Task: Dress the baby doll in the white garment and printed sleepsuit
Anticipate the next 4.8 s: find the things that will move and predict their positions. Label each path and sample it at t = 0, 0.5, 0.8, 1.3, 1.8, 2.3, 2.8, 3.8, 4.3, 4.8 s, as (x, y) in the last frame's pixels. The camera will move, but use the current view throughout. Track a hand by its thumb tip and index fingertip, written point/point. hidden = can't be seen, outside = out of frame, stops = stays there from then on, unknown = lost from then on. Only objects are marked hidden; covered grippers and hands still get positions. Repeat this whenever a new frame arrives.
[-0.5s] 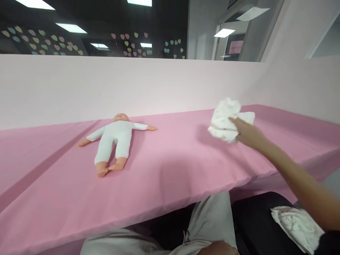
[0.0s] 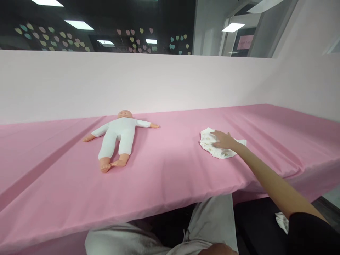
white printed long-sleeved baby shirt: hidden (181, 86) (161, 113) (167, 121) (173, 118) (170, 134) (170, 130) (173, 124) (174, 134) (175, 149)
right hand: (215, 141)/(212, 134) (193, 81)/(190, 83) (169, 98)/(171, 98) (169, 103)/(167, 107) (201, 101)/(201, 95) (166, 112)/(171, 117) (171, 114)/(172, 107) (204, 94)/(203, 92) (206, 98)/(212, 104) (189, 131)/(190, 131)

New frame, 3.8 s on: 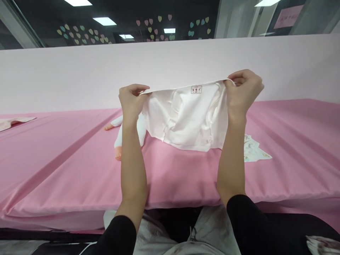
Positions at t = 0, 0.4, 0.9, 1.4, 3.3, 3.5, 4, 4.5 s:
baby doll with white cloth body: (120, 130) (120, 130) (120, 130) (120, 130) (175, 130) (180, 128) stops
white printed long-sleeved baby shirt: (187, 117) (187, 129) (187, 144) (184, 142) (182, 138) (182, 138) (182, 138) (167, 141)
left hand: (150, 94)/(149, 89) (133, 84)/(134, 92) (160, 121)/(159, 123) (156, 122)/(155, 124) (172, 126)/(164, 121) (176, 129)/(169, 123) (170, 131)/(168, 128) (163, 136)/(163, 138)
right hand: (228, 82)/(226, 79) (232, 86)/(238, 94) (203, 126)/(205, 127) (204, 124)/(206, 124) (185, 125)/(186, 121) (188, 127)/(190, 124) (190, 130)/(193, 124) (156, 126)/(154, 125)

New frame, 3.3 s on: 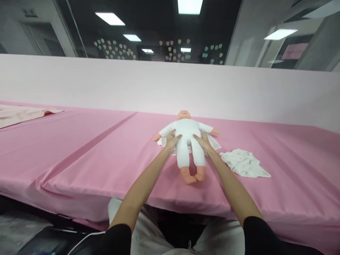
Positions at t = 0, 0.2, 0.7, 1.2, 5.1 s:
white printed long-sleeved baby shirt: (189, 146) (189, 146) (189, 146) (176, 146) (185, 136)
left hand: (182, 133)/(175, 128) (185, 136)/(180, 130) (179, 137)/(178, 134) (172, 141)/(172, 142) (207, 136)/(213, 127)
right hand: (193, 134)/(195, 131) (196, 136)/(197, 133) (197, 138)/(200, 133) (167, 131)/(165, 130) (200, 140)/(200, 140)

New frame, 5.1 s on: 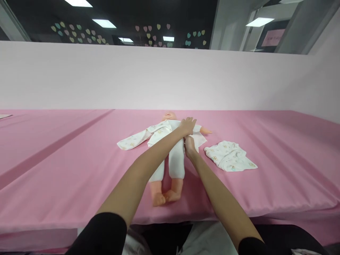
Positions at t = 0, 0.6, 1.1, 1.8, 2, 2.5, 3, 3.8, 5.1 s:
baby doll with white cloth body: (173, 138) (168, 138) (164, 137) (160, 140) (161, 140) (162, 140) (162, 142) stops
left hand: (191, 132)/(196, 121) (190, 126)/(188, 114) (182, 124)/(191, 118) (178, 128)/(184, 125) (177, 128)/(183, 123) (184, 130)/(185, 127) unknown
right hand: (183, 138)/(182, 138) (184, 131)/(186, 129) (197, 130)/(198, 127) (200, 122)/(197, 117) (197, 124)/(194, 118) (184, 124)/(182, 119) (175, 127)/(180, 127) (159, 121)/(159, 124) (168, 137)/(169, 136)

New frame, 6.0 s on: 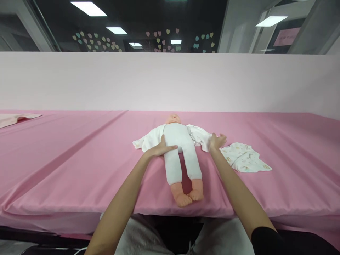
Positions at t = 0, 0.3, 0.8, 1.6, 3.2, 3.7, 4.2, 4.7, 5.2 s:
white printed baby pants: (244, 158) (244, 158) (244, 158) (244, 158) (243, 164) (244, 229) (215, 178) (174, 84) (178, 122)
left hand: (177, 146)/(165, 134) (176, 142)/(163, 132) (161, 143)/(163, 145) (162, 153)/(162, 152) (163, 134)/(165, 132) (235, 234)/(234, 201) (215, 202)/(208, 165) (190, 97)/(189, 79) (170, 103)/(173, 101)
right hand: (215, 132)/(216, 129) (187, 137)/(189, 138) (228, 160)/(228, 154) (203, 156)/(198, 153) (255, 151)/(251, 149) (249, 193)/(244, 183) (214, 212)/(218, 189) (180, 101)/(179, 101) (190, 101)/(193, 97)

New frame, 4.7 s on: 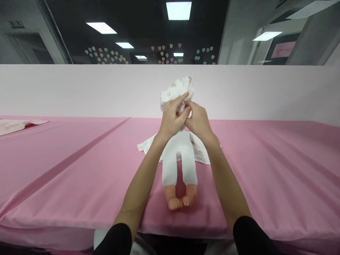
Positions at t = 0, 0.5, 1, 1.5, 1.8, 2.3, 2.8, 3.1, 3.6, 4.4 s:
white printed baby pants: (177, 94) (181, 131) (188, 154) (186, 154) (188, 153) (180, 151) (185, 143) (179, 140) (183, 142) (185, 138)
left hand: (193, 107)/(192, 90) (173, 113)/(177, 110) (177, 113)/(176, 111) (180, 105)/(175, 112) (182, 126)/(171, 131) (176, 107)/(174, 120) (177, 124)/(174, 123) (168, 104)/(167, 110) (178, 106)/(176, 112) (180, 111)/(184, 110)
right hand: (183, 110)/(182, 110) (193, 111)/(196, 107) (208, 109)/(210, 109) (185, 114)/(184, 128) (198, 119)/(201, 120) (178, 125)/(180, 125) unknown

